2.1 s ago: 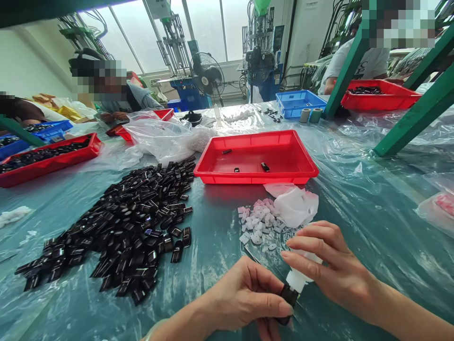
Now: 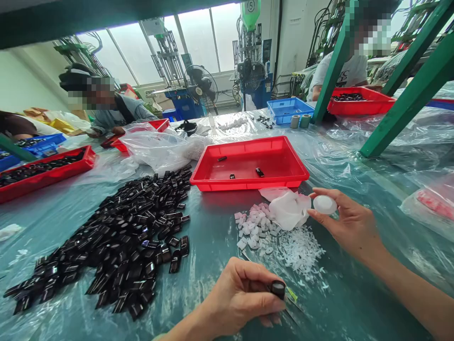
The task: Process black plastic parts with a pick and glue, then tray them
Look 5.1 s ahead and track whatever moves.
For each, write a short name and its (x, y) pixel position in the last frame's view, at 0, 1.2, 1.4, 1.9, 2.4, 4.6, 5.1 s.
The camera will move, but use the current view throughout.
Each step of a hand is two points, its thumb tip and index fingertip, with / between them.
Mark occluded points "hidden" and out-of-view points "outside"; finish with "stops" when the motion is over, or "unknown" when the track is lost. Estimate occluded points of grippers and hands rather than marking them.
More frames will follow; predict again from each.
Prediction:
white plastic glue bottle: (323, 205) (299, 273) (298, 267) (332, 189) stops
black plastic part: (278, 291) (283, 299) (282, 298) (277, 284) (273, 273) hidden hidden
left hand: (292, 306)/(289, 300) (292, 315)/(292, 319) (293, 315)/(290, 318) unknown
right hand: (312, 209)/(313, 192) (306, 263)/(283, 262) (304, 255)/(283, 252) (318, 189)/(323, 182) (333, 251)/(338, 264) unknown

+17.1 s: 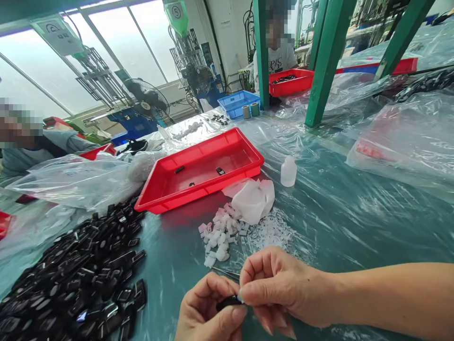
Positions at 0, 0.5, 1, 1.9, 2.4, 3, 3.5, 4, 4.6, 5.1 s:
black plastic part: (229, 302) (233, 298) (248, 284) (213, 212) (199, 184) stops
black plastic part: hidden hidden hidden hidden outside (134, 331) (159, 292) (237, 289) (247, 309) (245, 314)
right hand: (239, 295)/(245, 297) (239, 278)/(247, 284) (237, 280)/(241, 285) unknown

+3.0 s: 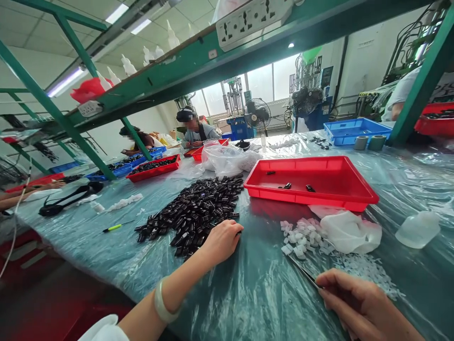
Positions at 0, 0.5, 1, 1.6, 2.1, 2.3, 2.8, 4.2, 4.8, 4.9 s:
black plastic part: (246, 237) (264, 228) (320, 266) (327, 283) (325, 284) (323, 282) (312, 264) (303, 257) stops
left hand: (237, 234)/(245, 233) (267, 227)/(265, 227) (318, 259)/(321, 264) (323, 272)/(332, 290) (325, 274)/(328, 289) (323, 270)/(327, 284) (313, 255)/(315, 264) (307, 249)/(301, 243) (300, 244)/(295, 245) (299, 243)/(295, 245)
right hand: (318, 288)/(321, 301) (321, 281)/(314, 275) (327, 256)/(319, 259) (326, 267)/(316, 276) (329, 270)/(316, 277) (330, 266)/(318, 272) (322, 286)/(320, 295) (348, 279)/(352, 294) (338, 277)/(342, 294) (336, 277)/(335, 290)

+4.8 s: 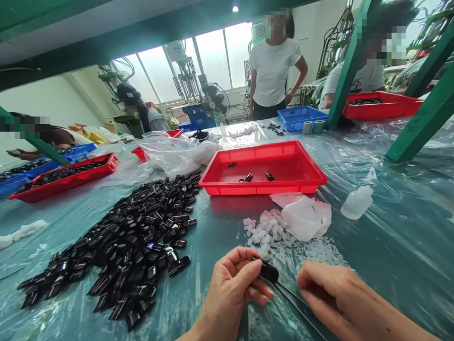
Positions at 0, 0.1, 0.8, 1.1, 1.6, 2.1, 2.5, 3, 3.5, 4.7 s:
black plastic part: (267, 271) (266, 270) (265, 271) (268, 273) (272, 281) (274, 283) (275, 284) (273, 281) stops
left hand: (263, 257)/(259, 257) (262, 257)/(258, 257) (262, 256)/(258, 257) (264, 259)/(261, 260) (269, 266)/(266, 264) stops
right hand: (305, 285)/(310, 305) (303, 286)/(304, 303) (298, 289)/(303, 314) (298, 292)/(302, 316) (298, 297)/(298, 318) (299, 297)/(295, 317) (301, 300)/(300, 324) (303, 295)/(302, 313) (304, 300)/(297, 306) (305, 298)/(288, 300)

